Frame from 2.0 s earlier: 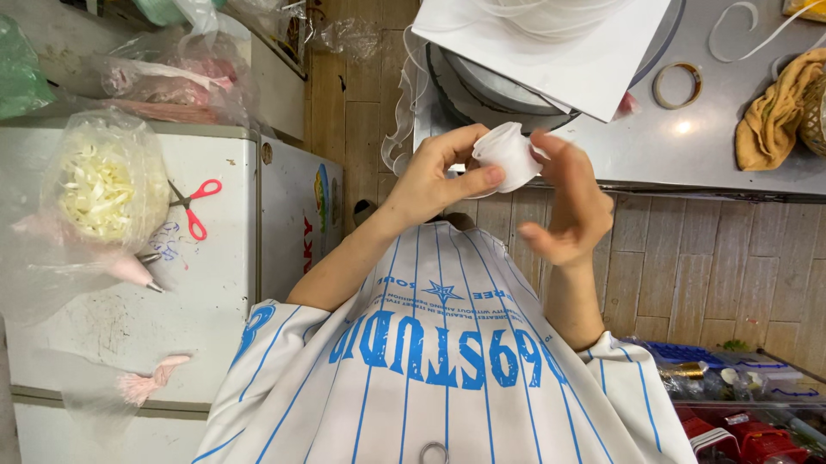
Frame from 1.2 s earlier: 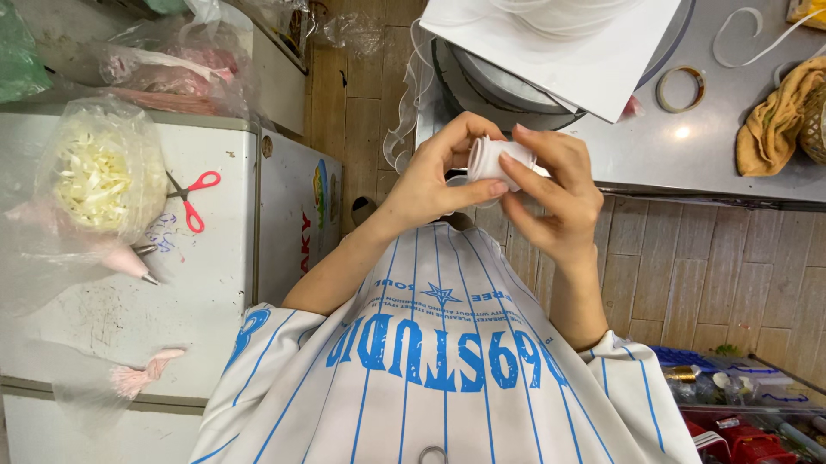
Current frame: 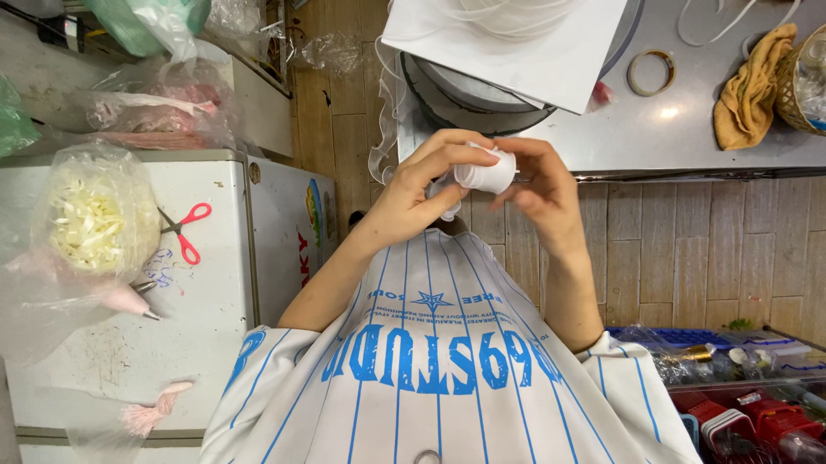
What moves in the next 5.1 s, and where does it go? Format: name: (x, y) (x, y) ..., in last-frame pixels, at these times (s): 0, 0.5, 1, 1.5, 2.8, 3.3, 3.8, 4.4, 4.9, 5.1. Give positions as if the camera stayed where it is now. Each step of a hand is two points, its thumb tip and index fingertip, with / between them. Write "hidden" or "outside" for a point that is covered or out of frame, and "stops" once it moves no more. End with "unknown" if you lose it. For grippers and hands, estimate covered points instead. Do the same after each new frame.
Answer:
roll of sheer white ribbon: (485, 169) (479, 185) (474, 185) (481, 131) (423, 60) (412, 42) (443, 24) (450, 33) (460, 14) (480, 61)
left hand: (473, 190)/(492, 157) (461, 177)/(468, 160) (448, 186)/(471, 167) (456, 163)/(462, 137) (401, 74)/(416, 67) (397, 66)/(421, 33) (422, 13)/outside (439, 54)/(461, 1) (441, 43)/outside (471, 86)/(506, 42)
right hand: (508, 193)/(502, 143) (492, 199)/(497, 155) (475, 205)/(497, 193) (478, 148)/(504, 130) (425, 83)/(434, 51) (425, 64)/(455, 16) (443, 61)/(463, 24) (454, 71)/(449, 53) (497, 44)/outside (568, 60)/outside

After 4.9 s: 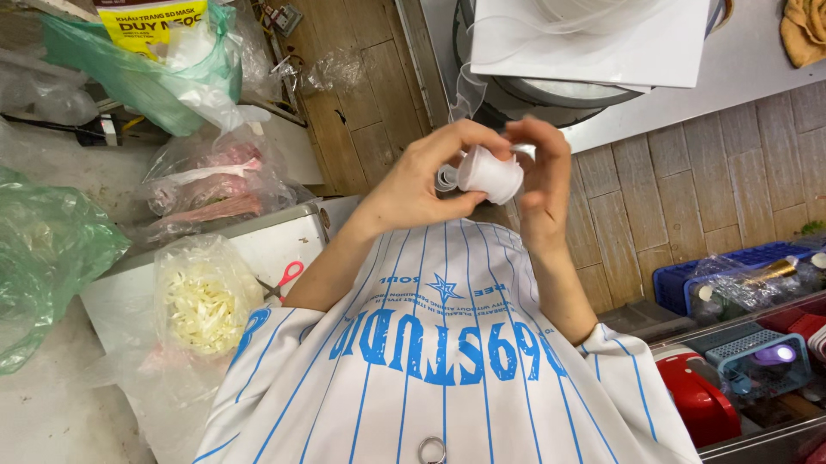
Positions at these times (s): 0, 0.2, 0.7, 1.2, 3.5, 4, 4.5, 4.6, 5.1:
roll of sheer white ribbon: (492, 174) (520, 206) (504, 175) (515, 172) (461, 175) (464, 162) (472, 174) stops
left hand: (478, 197)/(501, 150) (515, 225)/(543, 191) (495, 197)/(513, 130) (493, 200)/(504, 137) (457, 181)/(469, 159) (460, 174)/(471, 142) (465, 187)/(484, 146) (462, 188)/(482, 145) (458, 182)/(474, 136)
right hand: (536, 203)/(534, 120) (613, 206)/(583, 115) (531, 182)/(527, 129) (517, 188)/(535, 158) unknown

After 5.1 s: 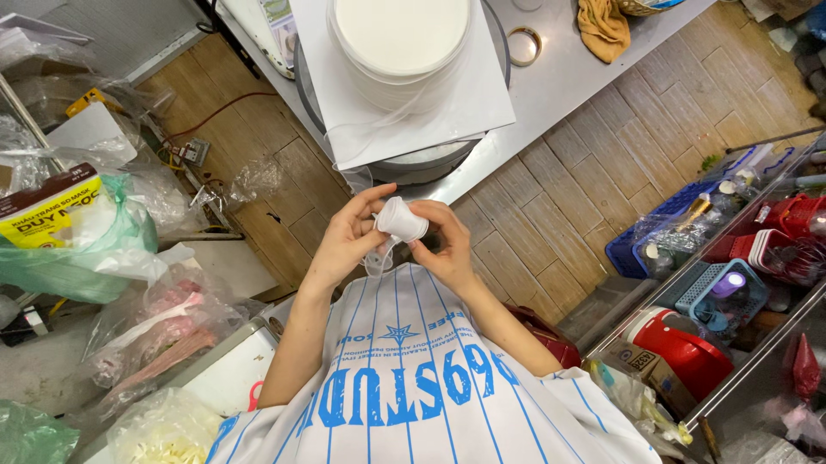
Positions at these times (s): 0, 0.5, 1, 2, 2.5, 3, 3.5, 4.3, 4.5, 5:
roll of sheer white ribbon: (401, 220) (404, 218) (392, 223) (391, 220) (391, 216) (392, 217) (408, 191) (408, 180) (411, 198) (448, 242)
left hand: (390, 233)/(393, 189) (390, 237)/(397, 218) (368, 226)/(386, 228) (382, 240)/(375, 193) (385, 235)/(390, 213) (390, 225)/(391, 206) (386, 211)/(386, 159) (413, 205)/(405, 182) (408, 211)/(409, 195) (406, 211)/(406, 210)
right hand: (411, 241)/(413, 209) (417, 231)/(402, 230) (413, 242)/(414, 241) (399, 240)/(399, 210) (405, 233)/(394, 228) (413, 243)/(402, 226) (420, 217)/(429, 178) (428, 214)/(425, 212) (422, 239)/(439, 179) (448, 263)/(466, 197)

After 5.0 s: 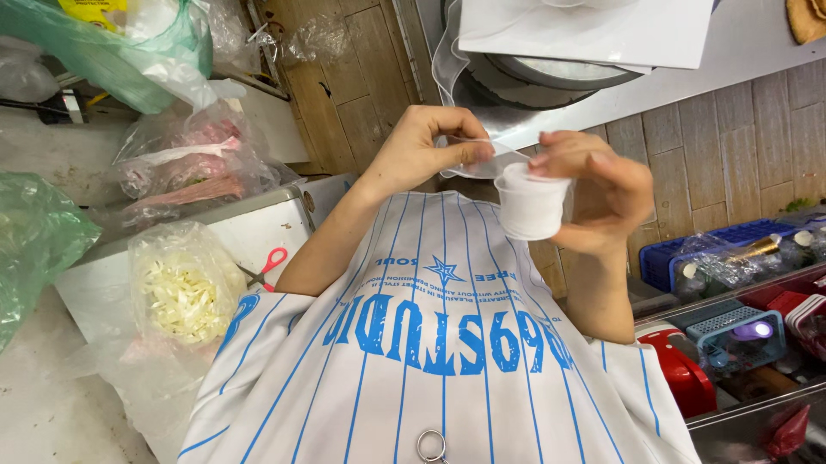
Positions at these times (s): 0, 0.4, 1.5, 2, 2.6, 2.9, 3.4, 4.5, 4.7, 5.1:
roll of sheer white ribbon: (530, 201) (549, 188) (523, 183) (482, 152) (514, 148) (516, 157) (524, 149) (518, 154) (519, 148) (519, 157)
left hand: (489, 153)/(485, 151) (484, 160)/(483, 139) (458, 189)/(439, 185) (502, 189)/(481, 103) (497, 185)/(513, 101) (511, 184)/(529, 122) (514, 182)/(532, 105) (493, 170)/(528, 117) (486, 178)/(515, 89) (492, 178)/(524, 146)
right hand: (524, 224)/(589, 155) (533, 207)/(604, 144) (520, 200)/(542, 132) (486, 177)/(503, 109) (506, 176)/(536, 138) (523, 179)/(519, 162) (526, 183)/(549, 125) (518, 190)/(547, 121) (506, 180)/(534, 150) (521, 205)/(545, 128)

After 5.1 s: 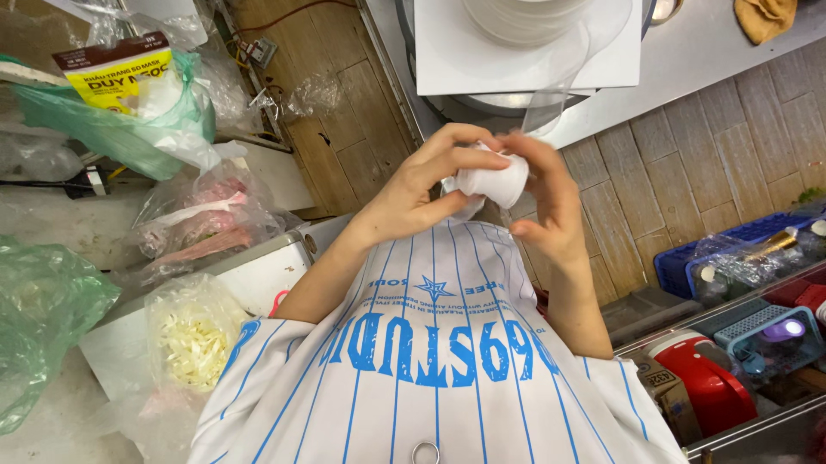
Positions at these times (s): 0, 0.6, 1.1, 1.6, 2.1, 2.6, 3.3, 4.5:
roll of sheer white ribbon: (494, 177) (487, 188) (490, 187) (518, 184) (507, 186) (519, 165) (539, 179) (477, 179)
white cake on a square board: (529, 18) (529, 18) (529, 18) (529, 18) (529, 18) (529, 18) (529, 18) outside
left hand: (472, 199)/(496, 167) (471, 217)/(491, 132) (482, 210)/(500, 156) (495, 207)/(504, 129) (499, 212)/(496, 142) (495, 186)/(495, 153) (518, 211)/(530, 132) (477, 205)/(464, 173)
right hand: (500, 221)/(515, 149) (479, 211)/(486, 199) (511, 237)/(525, 168) (497, 207)/(538, 186) (516, 208)/(535, 210) (518, 204)/(546, 164) (513, 198)/(510, 208) (470, 199)/(474, 142)

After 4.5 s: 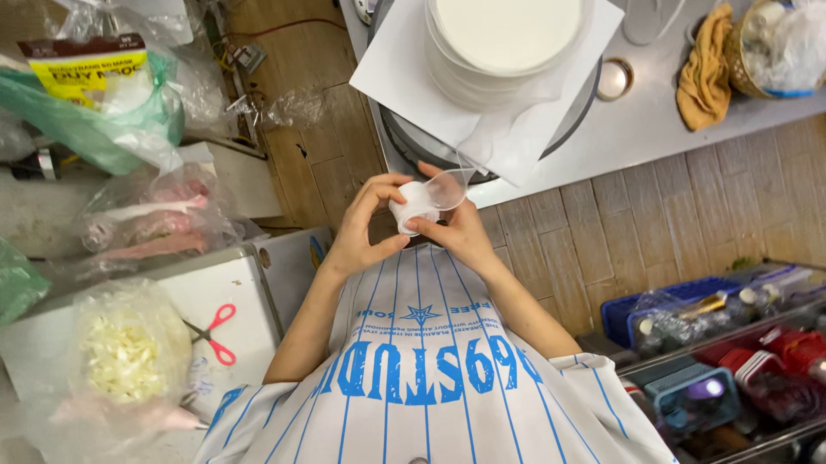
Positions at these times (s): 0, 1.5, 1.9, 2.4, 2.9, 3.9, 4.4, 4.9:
roll of sheer white ribbon: (416, 208) (450, 214) (474, 227) (490, 227) (473, 233) (486, 236) (526, 209) hidden
white cake on a square board: (501, 45) (487, 62) (475, 70) (461, 83) (466, 83) (467, 85) (464, 89) (454, 69)
left hand: (411, 233)/(401, 201) (434, 237)/(451, 181) (469, 250)/(464, 201) (490, 250)/(481, 200) (475, 250)/(486, 208) (443, 257)/(424, 257) (373, 215)/(386, 229) (431, 177)/(415, 191)
right hand: (409, 225)/(420, 169) (530, 188)/(533, 165) (484, 262)/(477, 206) (495, 250)/(489, 207) (481, 258)/(478, 206) (492, 253)/(483, 221) (527, 225)/(519, 189) (486, 182)/(489, 165)

